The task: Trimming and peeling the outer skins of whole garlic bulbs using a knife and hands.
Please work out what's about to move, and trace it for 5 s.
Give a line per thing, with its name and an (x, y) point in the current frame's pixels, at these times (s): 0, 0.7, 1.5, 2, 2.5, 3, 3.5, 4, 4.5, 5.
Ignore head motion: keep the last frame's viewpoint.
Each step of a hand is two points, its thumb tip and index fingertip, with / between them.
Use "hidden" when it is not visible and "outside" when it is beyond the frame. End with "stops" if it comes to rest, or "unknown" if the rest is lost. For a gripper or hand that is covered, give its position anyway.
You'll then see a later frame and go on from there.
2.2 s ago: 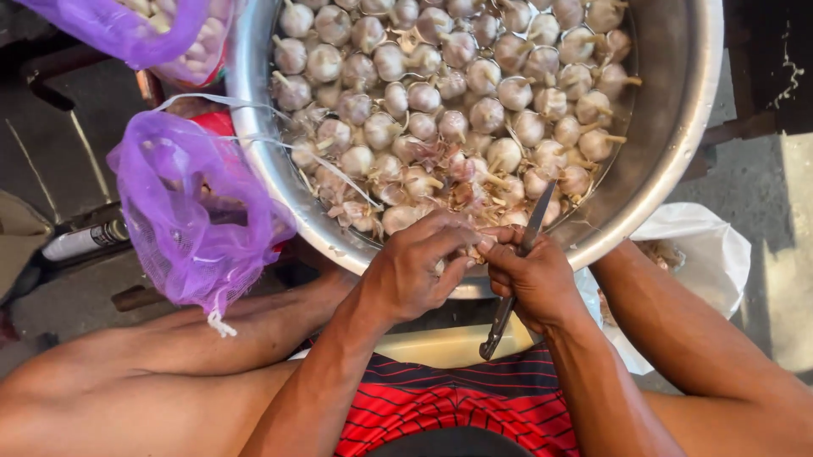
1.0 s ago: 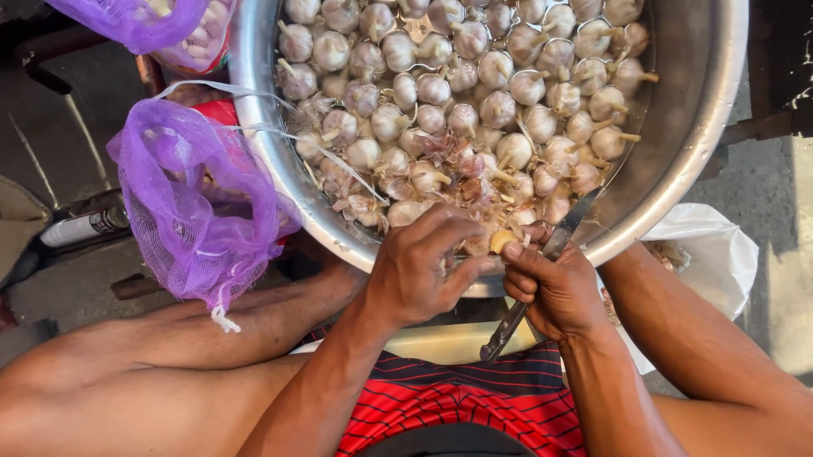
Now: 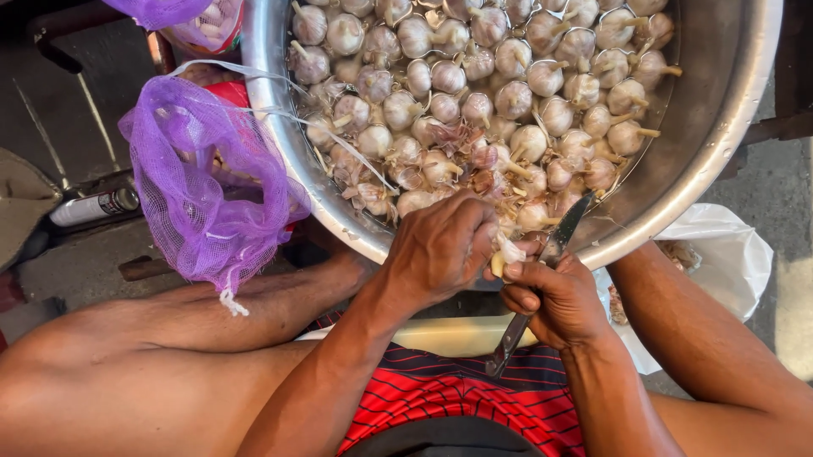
dark-handled knife: (540, 286) (539, 287) (550, 280) (547, 283) (554, 279) (566, 276) (578, 295) (582, 324) (352, 212) (478, 249)
split garlic bulb: hidden hidden (469, 254) (476, 248) (483, 242) (481, 256) (466, 240) (397, 219) (415, 221) (420, 246)
garlic clove: (499, 260) (520, 246) (510, 243) (514, 241) (512, 243) (516, 249) (537, 257) (540, 264) hidden hidden
left hand: (494, 225)/(489, 225) (509, 251)/(508, 253) (494, 249)/(498, 235) (502, 245)/(496, 251) (500, 252)/(500, 223) (500, 240)/(497, 258) (482, 243)/(491, 244) (397, 164)/(411, 195) (406, 231)/(413, 214) (413, 260)/(403, 228)
right hand: (503, 269)/(513, 250) (527, 250)/(516, 234) (521, 250)/(527, 243) (519, 253)/(536, 251) (523, 256)/(531, 234) (526, 250)/(537, 241) (538, 257)/(533, 239) (550, 266)/(554, 250) (245, 195)/(251, 156) (437, 251)/(440, 214)

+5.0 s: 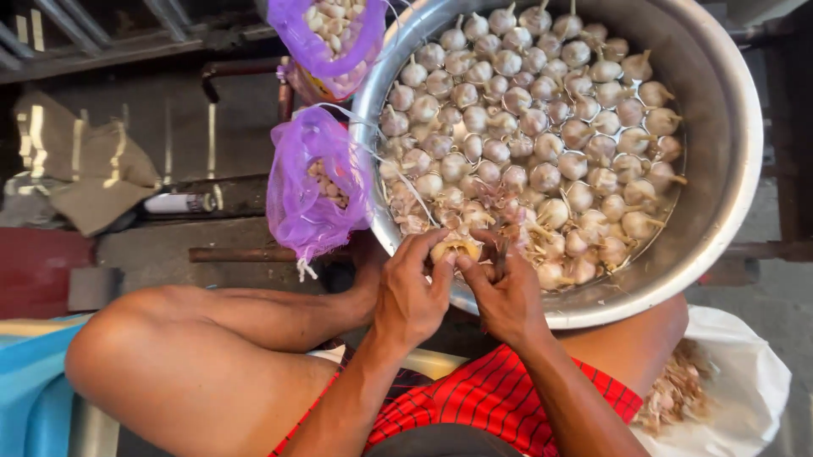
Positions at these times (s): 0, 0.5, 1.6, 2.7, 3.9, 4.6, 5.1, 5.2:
dark-handled knife: (498, 269) (538, 289) (551, 320) (521, 307) (550, 347) (551, 321) (562, 334) (556, 335)
split garlic bulb: (453, 251) (477, 276) (488, 287) (501, 269) (489, 277) (502, 286) (511, 292) (510, 298)
left hand: (448, 252)/(446, 229) (466, 271)/(473, 257) (488, 296)/(492, 273) (496, 281)/(509, 253) (505, 288)/(510, 269) (522, 296)/(507, 275) (545, 307)/(545, 289) (542, 300)/(539, 292)
right hand: (465, 263)/(473, 237) (501, 282)/(490, 272) (518, 296)/(522, 271) (513, 299)/(508, 275) (527, 277)/(526, 286) (523, 282)/(530, 283) (550, 285)/(553, 291) (547, 285)/(547, 290)

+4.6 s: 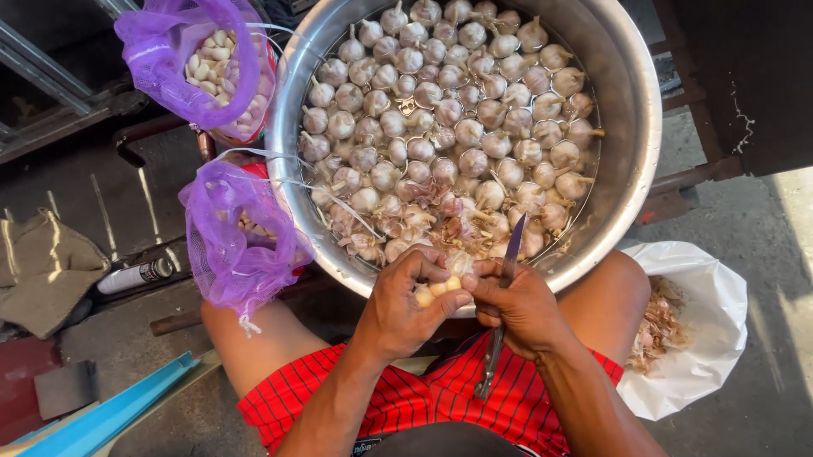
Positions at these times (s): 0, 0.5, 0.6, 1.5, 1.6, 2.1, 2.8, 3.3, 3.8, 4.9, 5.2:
dark-handled knife: (500, 307) (512, 318) (507, 320) (502, 309) (504, 305) (490, 315) (489, 313) (490, 322) (492, 313) (448, 274) (321, 238)
split garlic bulb: (438, 291) (447, 295) (448, 301) (412, 286) (406, 284) (385, 275) (400, 287) (407, 295) hidden (407, 259) (409, 267)
garlic clove: hidden (485, 282) (481, 284) (452, 280) (450, 280) (452, 290) (441, 282) (454, 286) (455, 283) (401, 242) (246, 234)
left hand: (458, 296)/(441, 278) (482, 300)/(479, 282) (477, 295)/(474, 287) (434, 292)/(430, 282) (422, 287)/(420, 291) (395, 269)/(404, 260) (420, 277)/(422, 292) (423, 283)/(421, 305) (413, 281)/(413, 278) (415, 259)/(415, 252) (415, 266)/(415, 265)
right hand: (465, 276)/(473, 275) (489, 273)/(494, 278) (487, 273)/(489, 278) (473, 279)/(478, 271) (472, 278)/(479, 270) (460, 286)/(466, 281) (458, 284)/(459, 279) (458, 295)/(456, 274) (457, 292)/(454, 275) (401, 245)/(408, 230) (263, 238)/(262, 212)

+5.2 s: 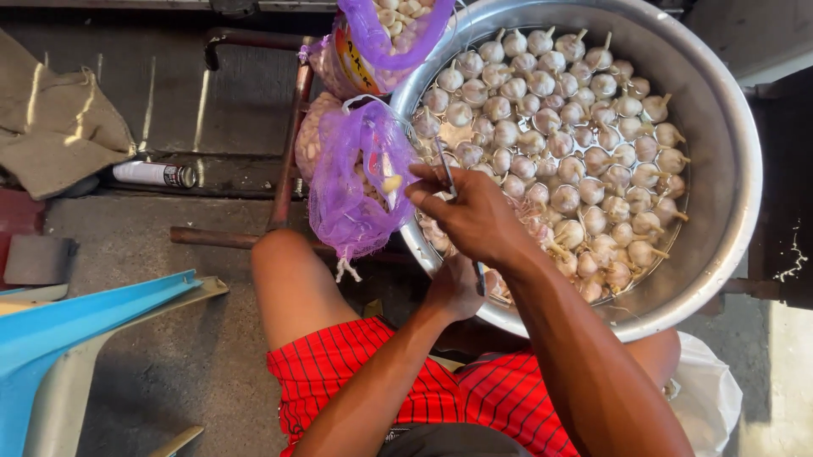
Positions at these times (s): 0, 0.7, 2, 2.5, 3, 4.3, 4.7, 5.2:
dark-handled knife: (462, 216) (564, 343) (578, 353) (573, 351) (579, 347) (596, 348) (603, 357) (608, 360)
split garlic bulb: (493, 272) (526, 300) (510, 316) (507, 299) (505, 281) hidden hidden hidden
garlic clove: hidden (539, 302) (558, 302) (560, 302) (552, 301) (565, 309) (574, 310) (574, 315)
left hand: (489, 274)/(485, 272) (548, 311)/(546, 292) (548, 313)/(550, 304) (561, 303)/(553, 299) (523, 285)/(531, 279) (562, 301)/(565, 296) (575, 294)/(570, 305) (561, 300)/(565, 305)
right hand: (412, 194)/(410, 169) (546, 294)/(538, 304) (571, 304)/(567, 292) (565, 305)/(566, 300) (559, 311)/(562, 295) (558, 317)/(570, 301) (567, 325)/(580, 310) (583, 331)/(587, 310)

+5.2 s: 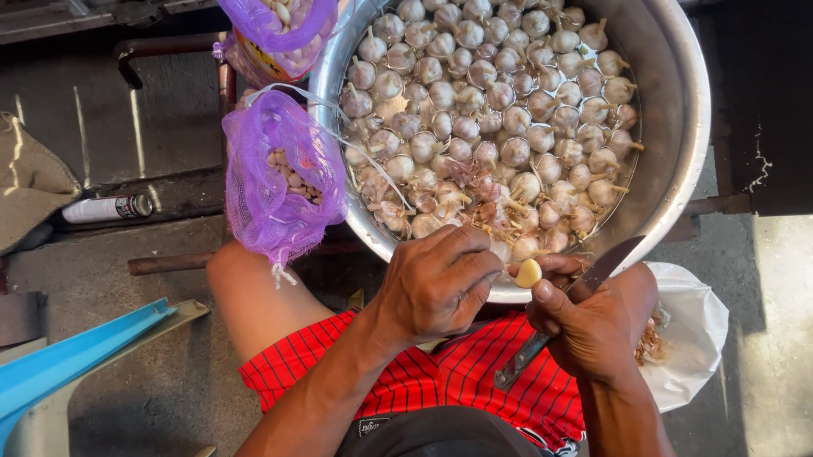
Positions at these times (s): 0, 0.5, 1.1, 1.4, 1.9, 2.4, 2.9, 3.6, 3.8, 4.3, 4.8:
dark-handled knife: (568, 311) (538, 326) (542, 322) (540, 315) (539, 312) (539, 318) (532, 310) (466, 234) (516, 281) (532, 302) (527, 301)
split garlic bulb: hidden (478, 282) (448, 265) (445, 283) hidden hidden hidden (422, 239) (439, 257) (463, 270) hidden
garlic clove: hidden hidden hidden hidden hidden hidden hidden hidden (460, 247) (498, 260) (491, 270)
left hand: (493, 262)/(496, 268) (519, 281)/(506, 259) (467, 256)/(481, 246) (480, 274)/(483, 262) (471, 264)/(471, 268) (516, 273)/(506, 260) (470, 235)/(469, 236) (425, 249)/(434, 222) (463, 258)/(455, 230) (497, 263)/(502, 262) (485, 251)/(488, 257)
right hand: (538, 286)/(541, 264) (530, 277)/(527, 263) (534, 273)/(520, 268) (533, 260)/(514, 254) (531, 260)/(530, 258) (542, 270)/(534, 253) (530, 256)/(522, 242) (426, 175)/(418, 171) (487, 243)/(480, 237) (505, 266)/(504, 261) (490, 281)/(494, 257)

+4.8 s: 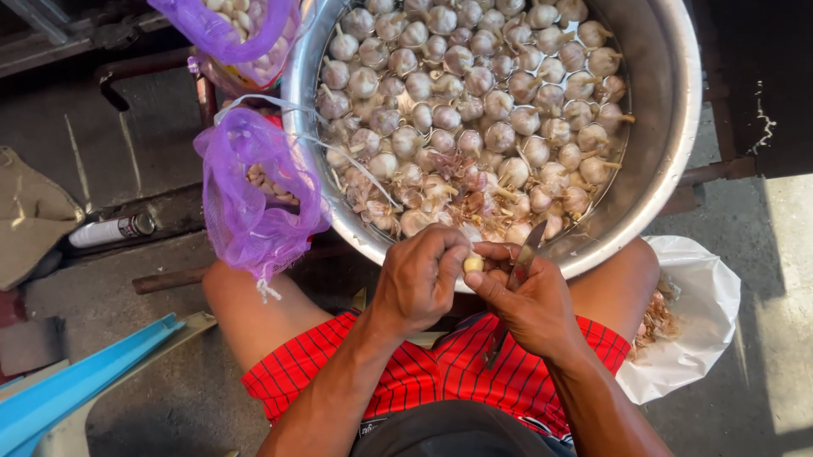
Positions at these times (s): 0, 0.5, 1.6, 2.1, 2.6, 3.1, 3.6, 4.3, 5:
dark-handled knife: (514, 292) (521, 310) (533, 295) (543, 295) (530, 302) (543, 298) (437, 232) (510, 253) (497, 277)
split garlic bulb: hidden hidden hidden hidden hidden hidden (407, 249) (416, 233) (437, 238)
garlic clove: (473, 264) (491, 258) (492, 263) (490, 270) (489, 261) (505, 258) (386, 208) hidden hidden
left hand: (461, 246)/(466, 252) (485, 271)/(479, 264) (447, 247)/(453, 242) (479, 256)/(482, 263) (474, 250)/(474, 264) (440, 233)/(435, 225) (420, 249)/(424, 236) (423, 241)/(420, 217) (448, 247)/(447, 220)
right hand: (475, 274)/(479, 250) (497, 276)/(499, 253) (500, 272)/(513, 244) (495, 278)/(502, 260) (495, 278)/(499, 254) (512, 265)/(515, 244) (387, 210)/(389, 194) (471, 194)/(479, 214) (482, 259)/(467, 221)

